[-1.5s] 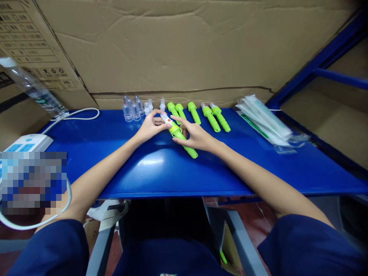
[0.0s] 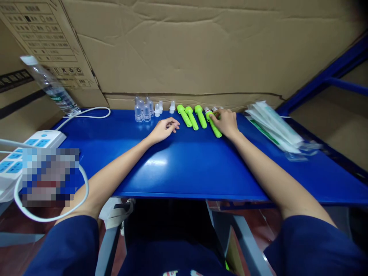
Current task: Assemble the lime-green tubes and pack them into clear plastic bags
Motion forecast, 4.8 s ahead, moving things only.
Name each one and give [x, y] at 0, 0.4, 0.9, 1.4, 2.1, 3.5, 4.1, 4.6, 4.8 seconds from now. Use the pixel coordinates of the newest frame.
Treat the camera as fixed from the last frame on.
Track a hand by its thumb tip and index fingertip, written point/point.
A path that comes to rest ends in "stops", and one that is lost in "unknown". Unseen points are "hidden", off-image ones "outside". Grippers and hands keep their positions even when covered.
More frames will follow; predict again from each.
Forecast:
lime-green tube with white tip: [214, 125] [219, 122] [224, 115] stops
lime-green tube: [201, 117] [201, 117] [203, 123] [204, 133] [200, 129] [202, 131] [198, 119] [193, 120] [192, 122]
small white light insert: [173, 107] [173, 107] [173, 107] [173, 107] [173, 107] [168, 121] [171, 120] stops
left hand: [178, 124]/[179, 126] [174, 126]/[177, 127] [172, 127]/[174, 128] [171, 128]/[174, 130] [174, 126]/[174, 122] [169, 124]/[167, 117] [172, 123]/[171, 118] [176, 120]/[175, 115] [179, 123]/[178, 118]
right hand: [211, 115]/[212, 116] [215, 112]/[212, 113] [204, 123]/[203, 126] [203, 132]/[204, 125] [199, 130]/[199, 119] [199, 130]/[201, 120] [196, 123]/[199, 109] [197, 124]/[192, 118] [197, 124]/[192, 119]

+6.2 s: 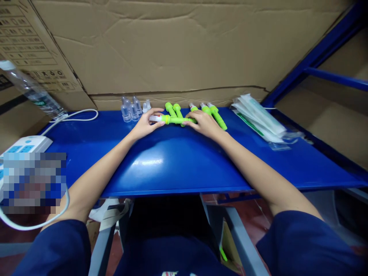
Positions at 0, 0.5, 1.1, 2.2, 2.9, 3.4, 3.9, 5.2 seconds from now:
lime-green tube: [178, 120] [178, 119] [178, 120] [177, 119] [174, 127] [170, 130] [171, 128] [192, 126]
left hand: [167, 123]/[164, 112] [166, 120]/[165, 117] [166, 123]/[166, 116] [168, 122]/[164, 118] [171, 128]/[167, 126] [167, 126]/[165, 105] [161, 111]/[161, 104] [164, 115]/[168, 121]
right hand: [183, 120]/[183, 121] [182, 118]/[185, 117] [183, 119]/[184, 118] [183, 119]/[183, 116] [175, 129]/[166, 122] [178, 133]/[158, 124] [175, 132]/[162, 118] [189, 114]/[187, 111]

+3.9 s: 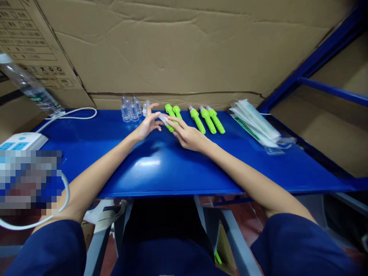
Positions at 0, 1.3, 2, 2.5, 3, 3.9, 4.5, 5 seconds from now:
lime-green tube: [172, 129] [191, 128] [193, 124] [191, 119] [190, 114] stops
lime-green tube: [178, 114] [178, 114] [178, 114] [180, 118] [180, 117] [186, 131] [187, 131] [186, 134]
small white light insert: [163, 118] hidden hidden hidden [186, 107] stops
small white light insert: [145, 110] [145, 110] [145, 110] [145, 110] [145, 110] [148, 108] [155, 118] [155, 124]
left hand: [162, 112]/[161, 105] [164, 116]/[168, 122] [164, 122]/[166, 126] [163, 123]/[165, 127] [159, 121]/[160, 125] [147, 109]/[149, 102] [153, 113]/[152, 114] [153, 129]/[153, 124]
right hand: [175, 134]/[162, 119] [189, 116]/[186, 113] [189, 112]/[187, 111] [178, 111]/[176, 109] [181, 115]/[177, 114] [182, 126]/[180, 124] [181, 127]/[181, 123] [181, 131]/[182, 120]

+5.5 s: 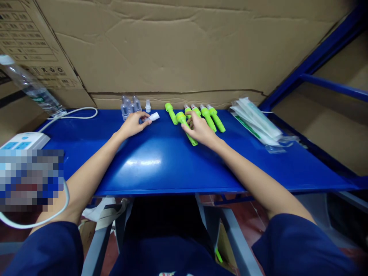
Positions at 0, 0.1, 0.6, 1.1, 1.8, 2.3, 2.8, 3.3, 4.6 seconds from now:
lime-green tube: [187, 130] [186, 124] [182, 123] [177, 126] [176, 126] [173, 118] [173, 120] [175, 121] [178, 117]
small white light insert: [153, 117] [155, 117] [159, 122] [160, 126] [160, 125] [153, 119] [152, 120] [155, 121] [156, 117]
left hand: [151, 122]/[151, 119] [152, 122]/[153, 118] [155, 126]/[157, 121] [159, 128]/[162, 124] [167, 134]/[167, 119] [161, 124]/[160, 114] [161, 126]/[158, 117] [160, 126]/[159, 116] [156, 114]/[152, 123]
right hand: [181, 125]/[182, 114] [181, 123]/[181, 112] [182, 124]/[179, 121] [179, 127]/[175, 123] [175, 129]/[173, 124] [182, 122]/[181, 116] [182, 123]/[180, 120] [186, 117]/[185, 124] [184, 117]/[186, 119]

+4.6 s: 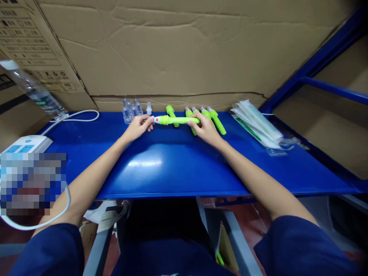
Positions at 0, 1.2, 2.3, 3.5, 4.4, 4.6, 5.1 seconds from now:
lime-green tube: [178, 120] [179, 127] [188, 123] [184, 125] [182, 121] stops
lime-green tube: [173, 115] [173, 115] [173, 115] [173, 115] [167, 115] [169, 122] [181, 119]
small white light insert: [156, 120] [159, 110] [182, 113] stops
small white light insert: [149, 109] [149, 109] hidden [161, 130] [160, 130] [159, 129] [159, 121]
left hand: [157, 117]/[152, 126] [159, 113]/[159, 117] [154, 114]/[154, 106] [163, 129]/[161, 128] [163, 133]/[159, 130] [162, 132]/[160, 128] [157, 123]/[158, 119]
right hand: [185, 120]/[187, 122] [175, 143]/[179, 142] [181, 134]/[189, 139] [183, 132]/[183, 126] [167, 118]/[166, 111] [167, 122]/[168, 112] [183, 124]/[179, 116]

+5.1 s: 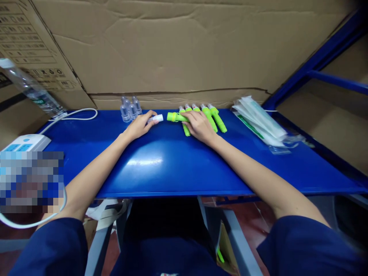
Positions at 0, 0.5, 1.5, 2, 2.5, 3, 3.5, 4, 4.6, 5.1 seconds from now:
lime-green tube: [180, 117] [178, 120] [177, 124] [173, 118] [171, 122] [167, 133] [170, 138] [175, 127] [174, 120] [173, 120]
small white light insert: [157, 119] [160, 121] [162, 122] [154, 118] [152, 118] [156, 110] [165, 120] [172, 112] [172, 107] [172, 107]
left hand: [156, 122]/[157, 118] [159, 124]/[161, 119] [166, 130]/[167, 116] [158, 122]/[159, 113] [161, 127]/[159, 110] [161, 123]/[154, 104] [166, 132]/[168, 116] [143, 112]/[145, 102] [131, 106]/[129, 101] [127, 107]/[129, 107]
right hand: [183, 122]/[178, 115] [183, 123]/[176, 117] [179, 126]/[176, 121] [182, 122]/[181, 114] [180, 126]/[178, 120] [165, 146]/[173, 141] [168, 147]/[176, 147] [170, 133]/[179, 138] [168, 123]/[175, 124] [211, 107]/[214, 101]

